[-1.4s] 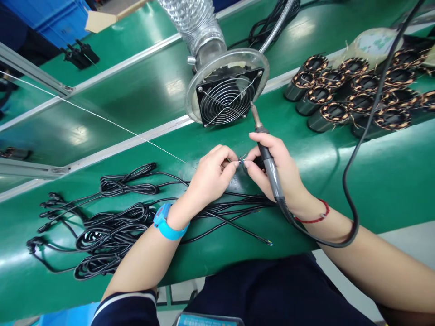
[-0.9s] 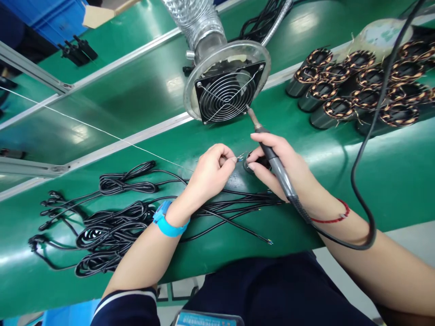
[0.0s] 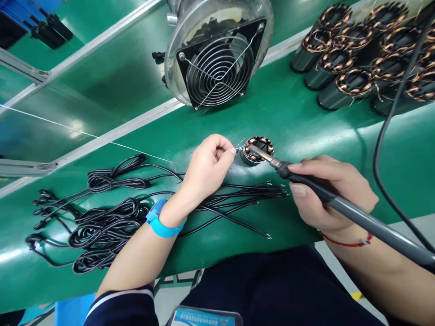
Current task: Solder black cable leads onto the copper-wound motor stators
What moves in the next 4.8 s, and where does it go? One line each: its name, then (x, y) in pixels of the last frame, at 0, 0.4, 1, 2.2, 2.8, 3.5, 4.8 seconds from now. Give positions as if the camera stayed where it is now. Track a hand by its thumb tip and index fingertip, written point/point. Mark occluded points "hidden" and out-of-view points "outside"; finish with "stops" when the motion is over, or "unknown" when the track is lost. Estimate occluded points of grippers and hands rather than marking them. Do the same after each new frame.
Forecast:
soldering iron: (333, 199) (327, 202) (323, 182) (279, 164) (282, 159) (352, 224) (344, 181)
thin silver solder wire: (133, 149) (138, 151) (139, 150) (132, 129) (135, 134) (149, 143) (150, 143)
left hand: (231, 151)/(231, 155) (232, 150)/(231, 155) (232, 150)/(231, 153) (241, 153)/(243, 161) (229, 155)/(236, 159) (232, 158)/(239, 163) (234, 157)/(240, 162)
right hand: (287, 181)/(283, 169) (282, 182)/(277, 173) (277, 169)/(280, 138) (249, 155)/(249, 124) (255, 153)/(251, 123) (296, 199)/(294, 183) (288, 163)/(287, 131)

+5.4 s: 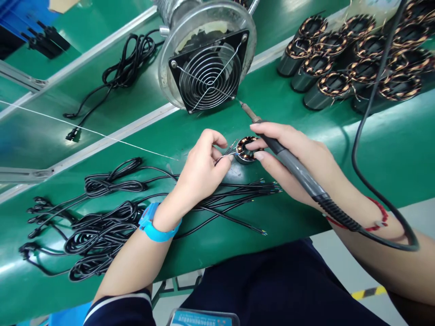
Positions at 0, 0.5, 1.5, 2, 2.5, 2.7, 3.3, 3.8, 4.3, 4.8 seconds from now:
soldering iron: (291, 163) (268, 161) (277, 153) (275, 160) (274, 168) (301, 165) (330, 144) (333, 110) (310, 135) (281, 155)
copper-wound motor stator: (247, 150) (246, 156) (213, 139) (186, 129) (163, 120) stops
copper-wound motor stator: (328, 91) (328, 91) hidden hidden hidden hidden hidden (329, 93) (292, 124) (260, 144)
thin silver solder wire: (136, 147) (127, 156) (86, 134) (70, 144) (34, 140) (127, 160) (74, 136) (75, 131) (90, 149) (85, 138)
left hand: (227, 157)/(226, 147) (233, 151)/(225, 155) (188, 126)/(196, 131) (129, 109)/(132, 106) (234, 141)/(235, 134) (244, 170)/(240, 169) (228, 160)/(236, 160) (231, 160)/(233, 163) (231, 147)/(233, 144) (235, 142)/(233, 149)
right hand: (258, 155)/(245, 128) (243, 160)/(237, 130) (249, 149)/(250, 128) unknown

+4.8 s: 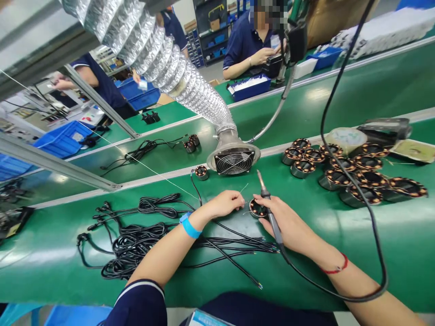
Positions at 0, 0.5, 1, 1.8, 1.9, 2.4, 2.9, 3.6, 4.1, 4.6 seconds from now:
soldering iron: (273, 220) (271, 218) (272, 220) (271, 219) (273, 220) (297, 218) (288, 219) (285, 225) (285, 217) (314, 233)
bundled black power cable: (143, 234) (143, 234) (143, 234) (149, 233) (150, 233) (146, 234) (147, 233) (148, 233) (148, 233) (152, 230)
thin silver solder wire: (163, 178) (164, 178) (162, 189) (173, 192) (175, 193) (168, 198) (169, 198) (173, 192) (175, 194) (176, 190)
left hand: (244, 201)/(242, 206) (257, 194)/(249, 198) (242, 207)/(239, 211) (251, 215)/(252, 221) (254, 217)/(256, 224) (247, 223)/(244, 227) (245, 218)/(248, 224) (252, 217)/(256, 234) (251, 209)/(249, 212) (244, 205)/(245, 206)
right hand: (260, 215)/(253, 203) (258, 213)/(254, 198) (261, 212)/(255, 197) (257, 215)/(252, 198) (260, 215)/(253, 198) (273, 211)/(274, 191) (259, 212)/(262, 193) (257, 216)/(261, 198) (262, 206)/(263, 189) (285, 219)/(281, 210)

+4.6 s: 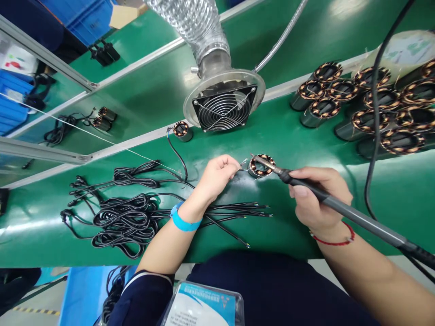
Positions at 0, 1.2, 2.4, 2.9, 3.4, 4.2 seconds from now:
soldering iron: (333, 203) (310, 198) (276, 175) (254, 177) (259, 181) (325, 227)
thin silver solder wire: (146, 158) (154, 159) (161, 152) hidden hidden (163, 150)
right hand: (291, 185)/(287, 174) (274, 183)/(277, 166) (252, 169)/(250, 150) (233, 173)/(236, 146) (246, 166)/(245, 146) (284, 202)/(283, 195)

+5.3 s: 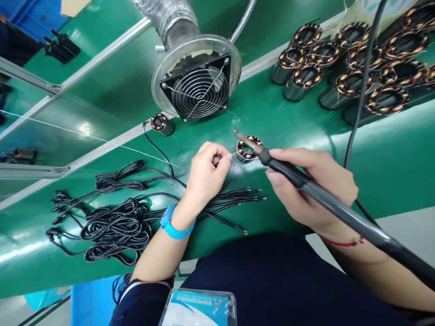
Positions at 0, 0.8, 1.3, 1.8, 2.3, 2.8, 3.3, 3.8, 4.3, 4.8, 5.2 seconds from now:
soldering iron: (309, 188) (311, 198) (291, 170) (272, 170) (269, 169) (274, 167) (278, 167) (325, 215) (320, 215) (318, 214) (305, 200)
bundled black power cable: (116, 217) (116, 218) (116, 218) (115, 220) (111, 225) (111, 225) (114, 225) (120, 220) stops
thin silver solder wire: (139, 152) (141, 154) (140, 154) (140, 155) (142, 139) (140, 142) (138, 157) (143, 162) (148, 163) stops
left hand: (227, 156)/(227, 162) (228, 155)/(228, 162) (228, 155)/(228, 161) (228, 155)/(229, 161) (234, 156)/(239, 159) (227, 161)/(235, 165) (229, 162)/(232, 163) (232, 164)/(234, 166) stops
right hand: (266, 171)/(264, 158) (271, 179)/(268, 167) (254, 157)/(249, 129) (244, 161)/(245, 134) (241, 160)/(243, 132) (247, 159)/(243, 136) (251, 157)/(246, 132) (281, 195)/(275, 186) (276, 196)/(272, 186) (277, 196)/(273, 188) (266, 182)/(266, 164)

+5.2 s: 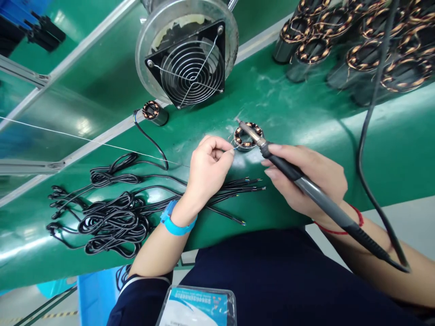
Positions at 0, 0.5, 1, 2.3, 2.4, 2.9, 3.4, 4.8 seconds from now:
soldering iron: (307, 187) (290, 155) (262, 149) (261, 160) (259, 161) (265, 161) (286, 144) (273, 140)
copper-wound motor stator: (247, 137) (245, 137) (243, 139) (248, 144) (247, 144) (249, 143) (212, 139) (139, 46)
bundled black power cable: (111, 211) (109, 213) (107, 215) (109, 215) (108, 215) (108, 216) (96, 221) (116, 218)
thin silver solder wire: (136, 153) (132, 151) (122, 160) (123, 158) (122, 153) (120, 149) (89, 139) outside
left hand: (230, 152)/(230, 153) (230, 151)/(231, 153) (225, 150)/(221, 153) (224, 143)/(223, 150) (224, 143)/(219, 149) (228, 144)/(229, 154) (188, 134)/(193, 140) (93, 152)/(97, 157)
right hand: (265, 169)/(264, 149) (255, 150)/(244, 117) (241, 147)/(226, 122) (241, 146)/(229, 129) (240, 148)/(228, 130) (240, 147)/(232, 129) (255, 134)/(249, 109) (248, 143)/(240, 127)

